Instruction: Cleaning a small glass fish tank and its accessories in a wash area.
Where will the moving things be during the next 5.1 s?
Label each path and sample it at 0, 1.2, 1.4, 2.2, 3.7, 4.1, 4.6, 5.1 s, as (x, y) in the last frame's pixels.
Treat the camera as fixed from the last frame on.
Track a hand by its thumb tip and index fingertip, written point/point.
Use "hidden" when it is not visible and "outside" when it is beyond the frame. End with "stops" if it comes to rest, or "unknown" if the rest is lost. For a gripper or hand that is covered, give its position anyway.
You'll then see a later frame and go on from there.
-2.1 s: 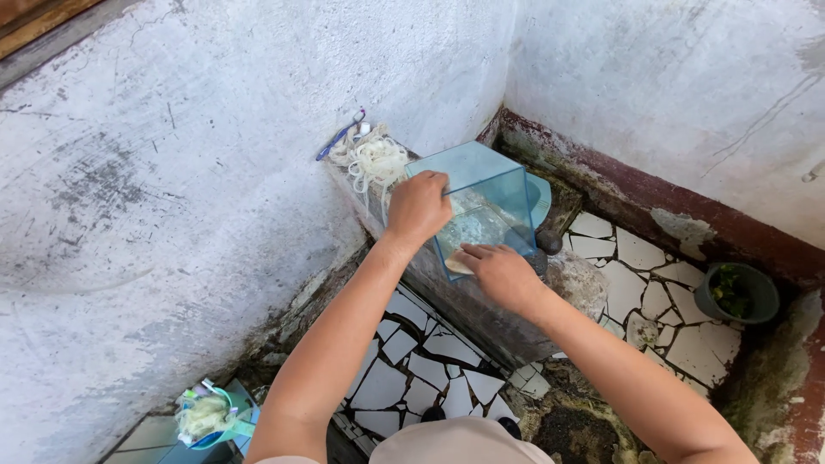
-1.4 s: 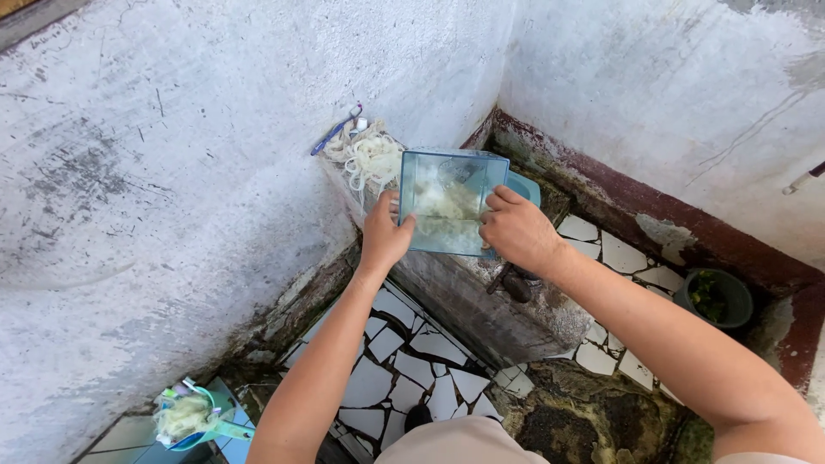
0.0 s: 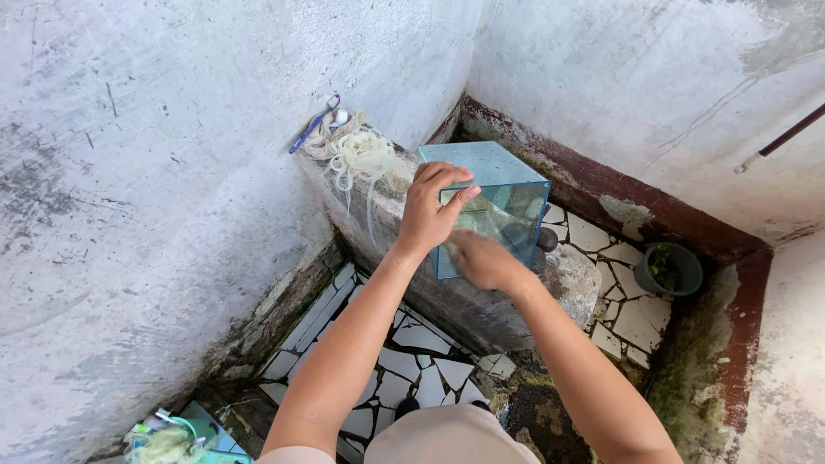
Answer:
right hand: (454, 251)/(445, 237) (470, 227)/(455, 216) (453, 233)/(444, 227) (474, 254)/(454, 245) (429, 236)/(418, 218) (458, 261)/(445, 252) (435, 238)/(431, 231) (427, 232)/(420, 222)

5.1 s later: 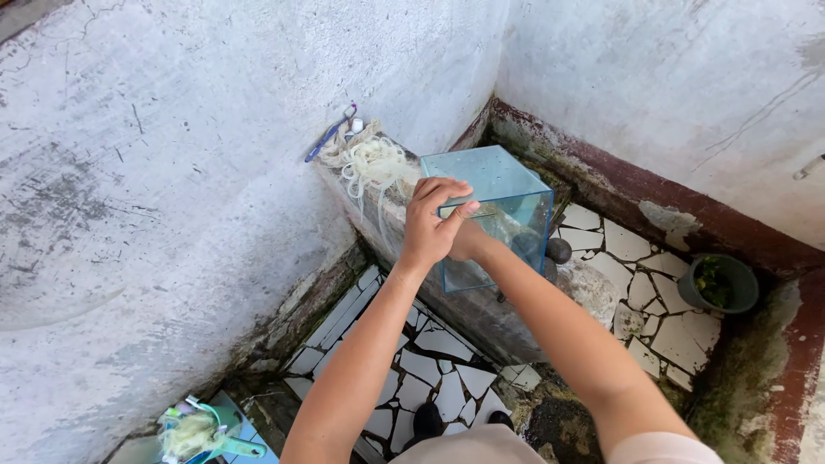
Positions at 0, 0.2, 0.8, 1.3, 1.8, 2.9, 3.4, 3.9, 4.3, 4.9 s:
brown-yellow sponge: hidden hidden hidden hidden hidden hidden (468, 248) (453, 210) (450, 200) hidden
left hand: (475, 205)/(469, 194) (477, 205)/(471, 193) (478, 204)/(470, 194) (479, 203)/(469, 194) (476, 201)/(469, 192) (476, 194)/(469, 188) (470, 178)/(466, 174) stops
right hand: (432, 243)/(426, 232) (442, 254)/(442, 249) (427, 243)/(423, 231) (479, 243)/(476, 233) (455, 256)/(452, 256) (489, 251)/(475, 231) (465, 253)/(472, 246) (458, 191)/(457, 195) (458, 179)/(451, 174) (426, 193)/(434, 180)

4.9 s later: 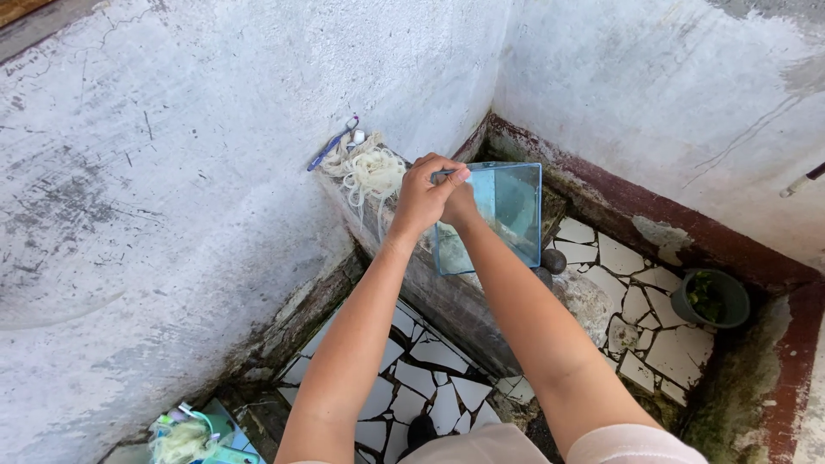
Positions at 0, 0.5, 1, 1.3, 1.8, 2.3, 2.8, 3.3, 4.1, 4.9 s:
left hand: (466, 173)/(460, 171) (451, 167)/(450, 167) (456, 171)/(455, 170) (448, 168)/(447, 168) (454, 171)/(451, 170) (457, 171)/(454, 169) (458, 169)/(455, 168) (459, 170)/(456, 170) (460, 167)/(457, 167) (471, 164)/(467, 166)
right hand: (425, 193)/(433, 180) (442, 212)/(428, 192) (427, 212)/(426, 178) (436, 215)/(429, 185) (439, 235)/(436, 233) (433, 196)/(430, 191) (435, 217)/(433, 214) (455, 183)/(457, 186) (459, 223)/(457, 226) (471, 208)/(469, 211)

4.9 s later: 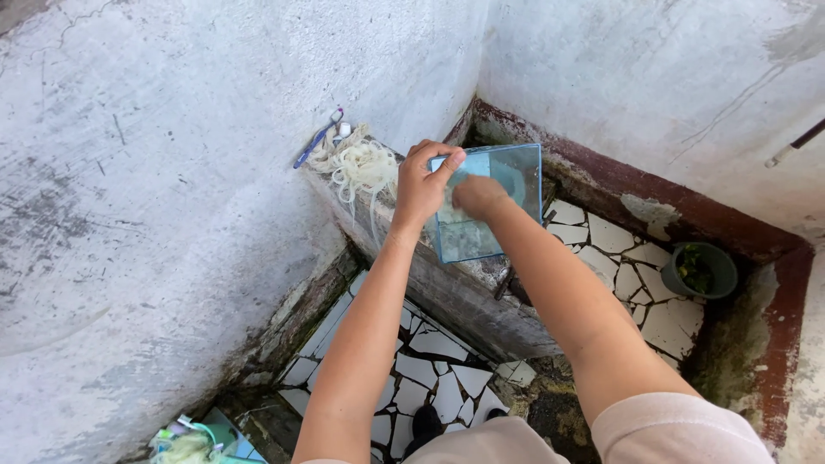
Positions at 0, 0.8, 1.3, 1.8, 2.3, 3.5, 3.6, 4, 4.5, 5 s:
small glass fish tank: (486, 202) (491, 201) (487, 197) (488, 202) (491, 202) (449, 211) (448, 211) (438, 212) stops
brown-yellow sponge: hidden hidden hidden hidden hidden (481, 190) (477, 190) (471, 167) (362, 349) outside
left hand: (463, 156)/(459, 159) (470, 161)/(464, 160) (467, 155)/(463, 158) (470, 160)/(463, 160) (472, 161)/(466, 159) (408, 154)/(410, 162) (402, 154)/(405, 164) (348, 178)/(333, 170) (356, 357)/(338, 338) outside
right hand: (463, 201)/(460, 204) (471, 182)/(471, 174) (476, 207)/(477, 203) (427, 209)/(423, 198) (446, 213)/(441, 212) (504, 163)/(477, 171) (500, 164)/(475, 170) (497, 147)/(473, 151) (371, 321)/(352, 333) outside

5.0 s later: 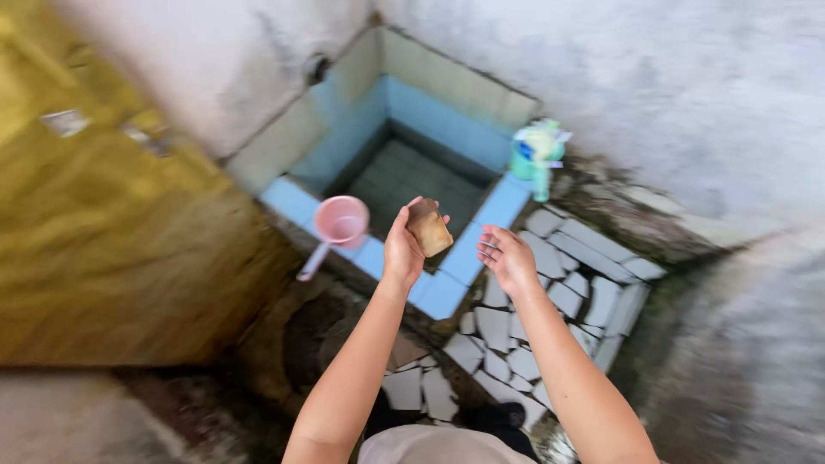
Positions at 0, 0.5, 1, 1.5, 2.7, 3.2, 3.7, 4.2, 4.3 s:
brown-yellow sponge: (428, 228) (309, 246) (332, 212) (428, 203) (559, 283) (573, 267) (570, 267) stops
pink water dipper: (340, 222) (340, 222) (351, 210) (467, 188) (710, 187) (715, 183) (718, 176) (727, 160) (728, 158)
left hand: (407, 211)/(422, 198) (272, 232)/(305, 219) (303, 188)/(335, 185) (429, 187)/(440, 187) (586, 268)/(583, 276) (583, 277)/(591, 265) (592, 246)/(587, 264) (592, 247)/(583, 259) (592, 236)/(584, 258)
right hand: (496, 229)/(485, 230) (381, 254)/(380, 261) (386, 255)/(383, 262) (470, 264)/(467, 276) (609, 268)/(622, 291) (613, 272)/(631, 294) (609, 270)/(629, 298) (613, 265)/(635, 289) (615, 266)/(636, 287)

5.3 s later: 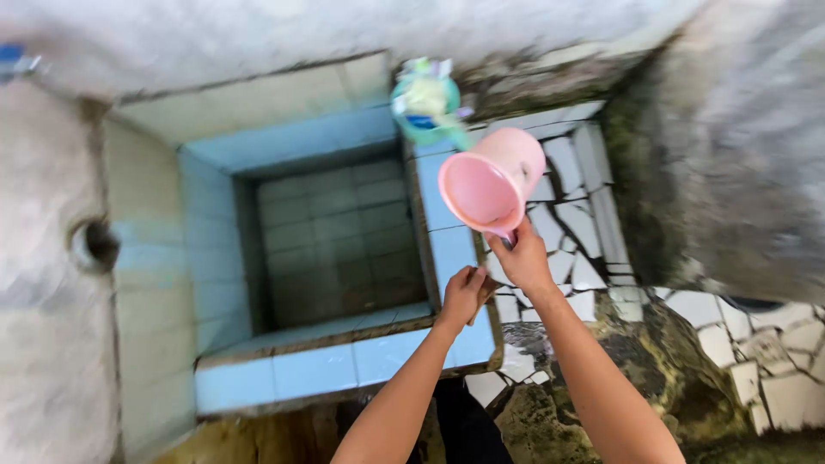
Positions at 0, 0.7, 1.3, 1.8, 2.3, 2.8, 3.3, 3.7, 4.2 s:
brown-yellow sponge: (483, 294) (360, 337) (371, 292) (503, 275) (566, 240) (579, 239) (581, 245) (543, 249) (477, 271)
pink water dipper: (491, 183) (429, 245) (396, 219) (552, 208) (580, 226) (584, 225) (593, 226) (544, 236) (473, 261)
left hand: (483, 268)/(487, 280) (341, 317)/(356, 313) (381, 281)/(374, 276) (516, 246)/(512, 257) (576, 226)/(577, 222) (591, 236)/(592, 228) (596, 244)/(602, 232) (553, 253)/(549, 238) (488, 278)/(482, 258)
right hand: (488, 235)/(501, 221) (436, 271)/(438, 248) (404, 256)/(410, 262) (533, 256)/(544, 255) (562, 270)/(570, 269) (567, 271)/(572, 275) (576, 273)/(575, 271) (537, 283)/(541, 277) (474, 302)/(479, 299)

